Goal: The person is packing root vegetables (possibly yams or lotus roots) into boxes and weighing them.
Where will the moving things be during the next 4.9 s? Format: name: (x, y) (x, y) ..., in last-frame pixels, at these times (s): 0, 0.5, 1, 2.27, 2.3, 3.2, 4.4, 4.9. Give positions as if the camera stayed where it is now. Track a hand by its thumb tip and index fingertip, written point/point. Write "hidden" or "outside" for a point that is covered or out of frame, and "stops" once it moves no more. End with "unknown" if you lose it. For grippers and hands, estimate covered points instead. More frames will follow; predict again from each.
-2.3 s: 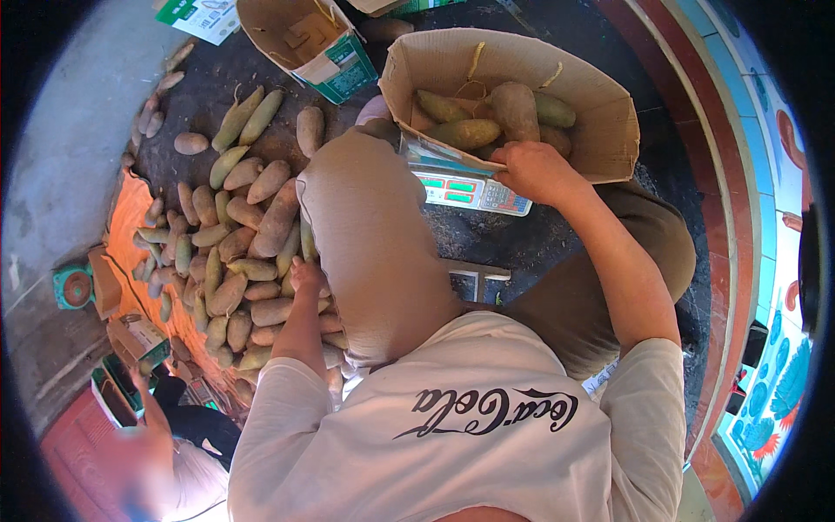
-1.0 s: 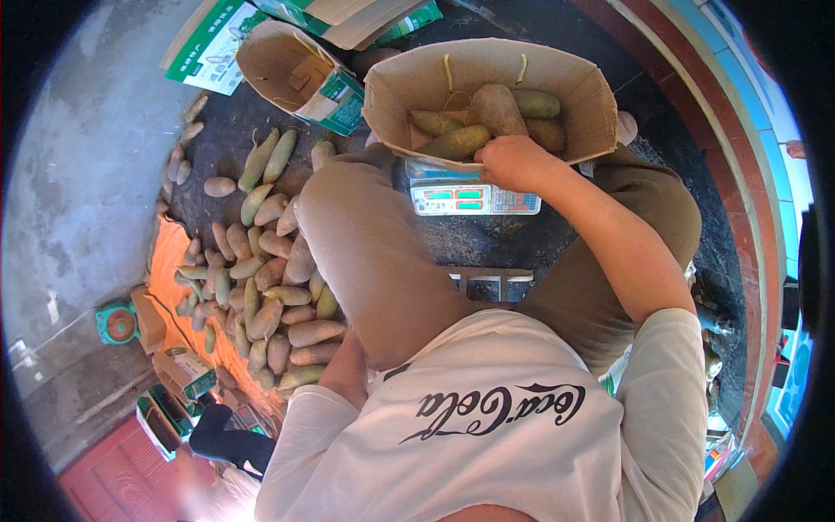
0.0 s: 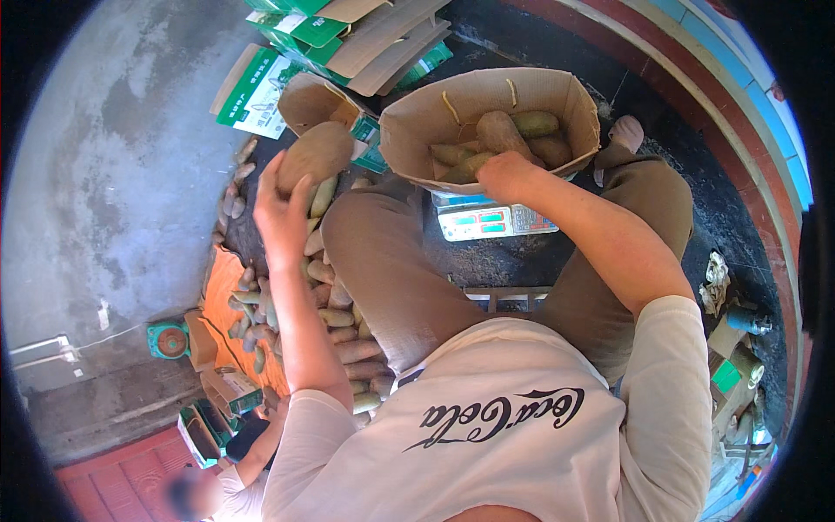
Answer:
plump brown tuber: (314, 155) (454, 138) stops
long green tuber with a thin root tail: (374, 278) (374, 278) (374, 278) (374, 278) (374, 278) (371, 271) (395, 279) (320, 235)
left hand: (307, 178)/(287, 157) (312, 174)/(301, 156) (350, 274)/(343, 269) (407, 322)/(395, 317) (408, 322)/(395, 317) (401, 287)/(376, 278) (414, 296)/(407, 300) (319, 256)/(305, 248)
right hand: (496, 188)/(497, 185) (498, 183)/(500, 182) (503, 189)/(504, 185) (515, 193)/(517, 181) (517, 192)/(519, 180) (509, 194)/(512, 185) (504, 198)/(502, 187) (501, 184)/(504, 184)

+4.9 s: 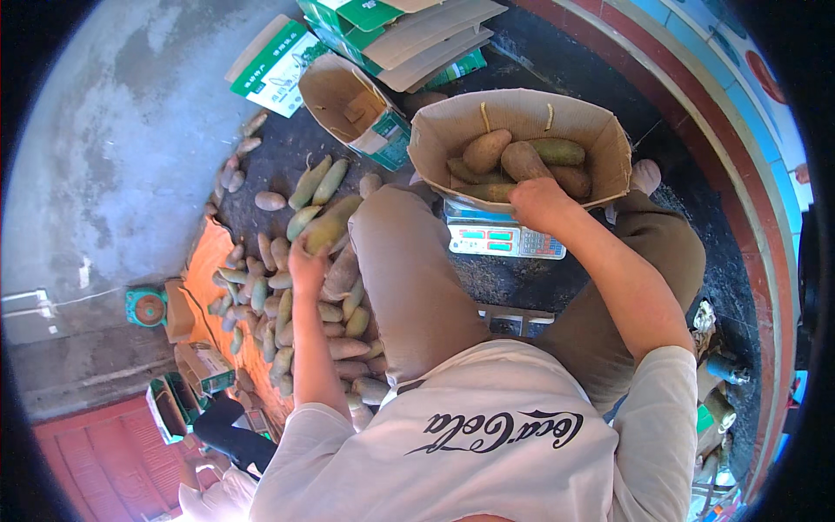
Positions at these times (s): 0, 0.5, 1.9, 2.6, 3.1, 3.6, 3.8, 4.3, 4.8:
long green tuber with a thin root tail: (330, 224) (407, 133) (490, 167) stops
left hand: (324, 246)/(310, 235) (401, 146)/(396, 113) (360, 139)/(362, 136) (358, 134)/(365, 132) (359, 134)/(366, 132) stops
right hand: (525, 207)/(527, 207) (523, 209)/(525, 198) (538, 191)/(543, 183) (537, 197)/(542, 186) (536, 199)/(540, 188) unknown

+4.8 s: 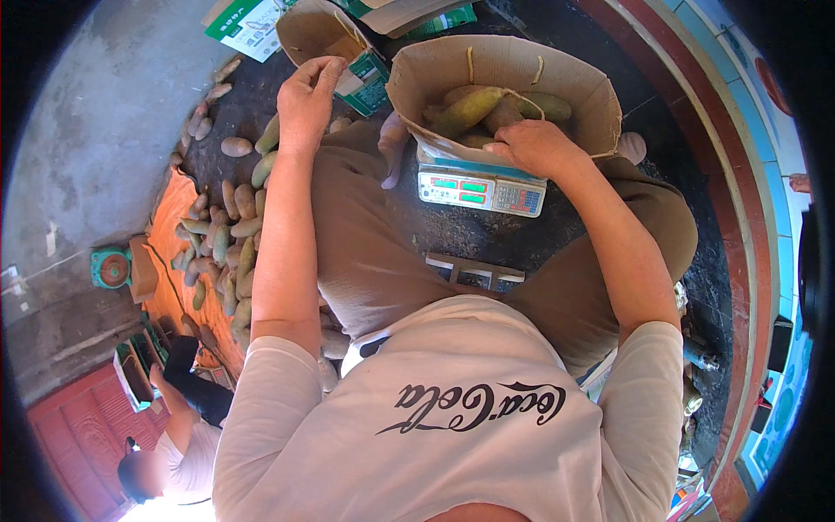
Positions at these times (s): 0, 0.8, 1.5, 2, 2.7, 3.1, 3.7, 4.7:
left hand: (337, 63)/(343, 62) (369, 57)/(366, 56) (259, 83)/(278, 74) (276, 191)/(287, 189) (339, 276)/(338, 275) (397, 295)/(395, 284) (424, 299)/(414, 289) (362, 275)/(335, 275)
right hand: (493, 149)/(511, 147) (552, 109)/(549, 96) (609, 113)/(606, 107) (596, 109)/(595, 104) (605, 130)/(604, 119) (616, 136)/(614, 126) (618, 142)/(617, 132) (606, 138)/(606, 126)

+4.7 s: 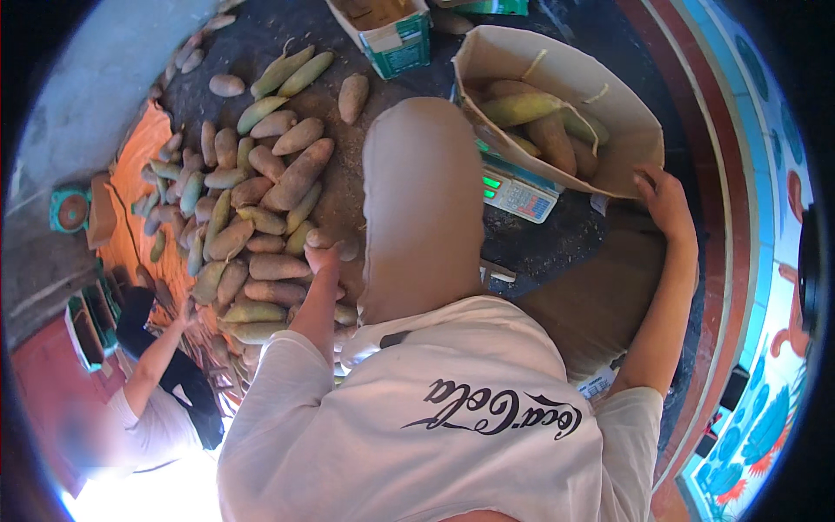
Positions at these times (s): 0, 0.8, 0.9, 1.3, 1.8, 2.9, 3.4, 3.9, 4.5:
long brown tuber: (331, 243) (305, 231) (307, 230) (308, 224) (326, 224) (342, 235) (304, 200) (379, 31) (543, 145)
left hand: (345, 245)/(315, 241) (330, 247)/(325, 253) (335, 247)/(329, 251) (327, 238)/(317, 228) (340, 237)/(322, 227) (341, 254)/(322, 239) (294, 213)/(292, 221) (373, 47)/(361, 51) (498, 76)/(498, 54)
right hand: (642, 181)/(644, 169) (634, 172)/(632, 162) (634, 172)/(633, 162) (637, 176)/(636, 165) (643, 177)/(644, 168) (691, 195)/(688, 187) (623, 164)/(624, 156) (611, 181)/(611, 184) (608, 185)/(609, 184)

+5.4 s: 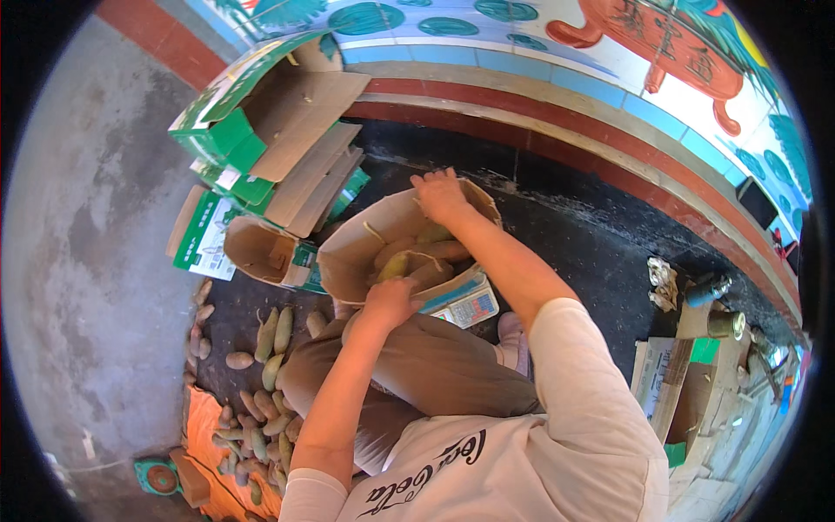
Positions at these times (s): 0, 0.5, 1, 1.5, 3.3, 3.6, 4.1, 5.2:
open brown cardboard box with yellow string handles: (408, 248) (409, 251) (551, 276) (623, 381) hidden hidden (622, 381) (662, 416)
open cardboard box with green end flaps: (688, 395) (688, 395) (688, 395) (688, 395) (401, 235) (386, 252) (409, 241) (401, 234)
left hand: (418, 304)/(411, 288) (409, 295)/(411, 296) (513, 311)/(515, 310) (590, 336)/(593, 331) (344, 277)/(338, 269) (364, 287)/(351, 271) (366, 290)/(357, 278) (366, 281)/(360, 271)
right hand: (423, 197)/(418, 181) (437, 201)/(435, 200) (615, 269)/(617, 267) (665, 391)/(667, 399) (402, 256)/(404, 255) (469, 236)/(464, 230) (651, 323)/(645, 312) (717, 392)/(717, 392)

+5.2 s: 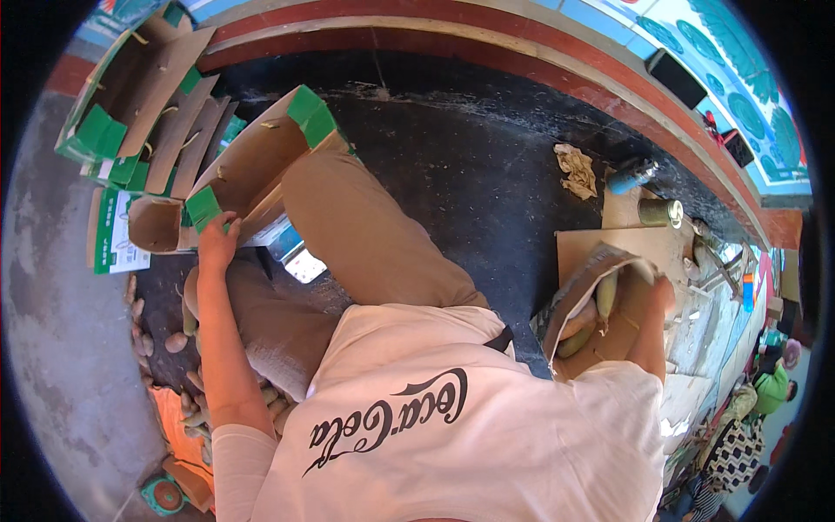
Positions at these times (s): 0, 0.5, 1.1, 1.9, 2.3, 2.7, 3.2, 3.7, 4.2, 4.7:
open cardboard box with green end flaps: (261, 166) (267, 170) (272, 181) (261, 184) (261, 184) (261, 184) (261, 184) (261, 184) (261, 184) (270, 181)
dark brown tuber: hidden hidden hidden hidden hidden hidden (355, 426) (357, 427) (353, 425) (284, 395)
left hand: (239, 222)/(234, 215) (261, 235)/(257, 225) (263, 238)/(268, 236) (232, 333)/(230, 330) (330, 403)/(320, 402) (331, 423)/(321, 421) (351, 431)/(336, 424) (357, 428)/(347, 421) (361, 427)/(340, 414) (294, 401)/(271, 406)
right hand: (661, 283)/(660, 283) (634, 194)/(637, 184) (402, 114)/(396, 108) (363, 119)/(357, 115) (357, 122)/(352, 117) (356, 125)/(349, 119) (355, 125)/(350, 119) (358, 129)/(351, 124) (343, 139)/(339, 134) (327, 188)/(315, 175)

